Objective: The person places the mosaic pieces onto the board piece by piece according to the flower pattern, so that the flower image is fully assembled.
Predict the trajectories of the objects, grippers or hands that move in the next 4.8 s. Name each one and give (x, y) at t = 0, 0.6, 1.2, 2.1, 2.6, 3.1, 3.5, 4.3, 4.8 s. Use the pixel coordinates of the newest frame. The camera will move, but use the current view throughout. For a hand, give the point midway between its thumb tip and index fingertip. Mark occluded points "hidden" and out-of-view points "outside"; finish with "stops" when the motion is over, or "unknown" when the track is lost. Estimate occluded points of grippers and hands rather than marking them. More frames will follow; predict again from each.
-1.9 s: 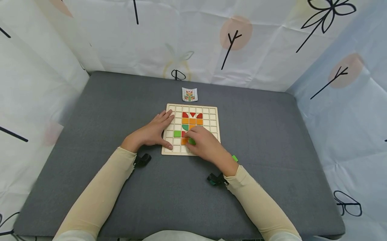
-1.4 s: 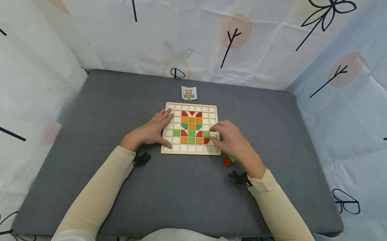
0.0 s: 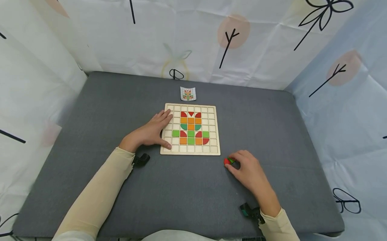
red quarter-circle mosaic piece: (227, 162) (225, 164) (222, 163) (198, 142) (185, 138) (177, 137) (175, 139) stops
right hand: (227, 164) (224, 168) (220, 165) (196, 146) (183, 141) (175, 139) stops

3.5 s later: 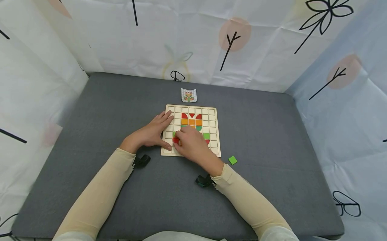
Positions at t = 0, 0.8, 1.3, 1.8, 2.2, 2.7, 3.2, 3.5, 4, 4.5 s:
right hand: (174, 142) (175, 142) (174, 141) (175, 141) (183, 139) (209, 136) (225, 142) (230, 149) (232, 159) (233, 162)

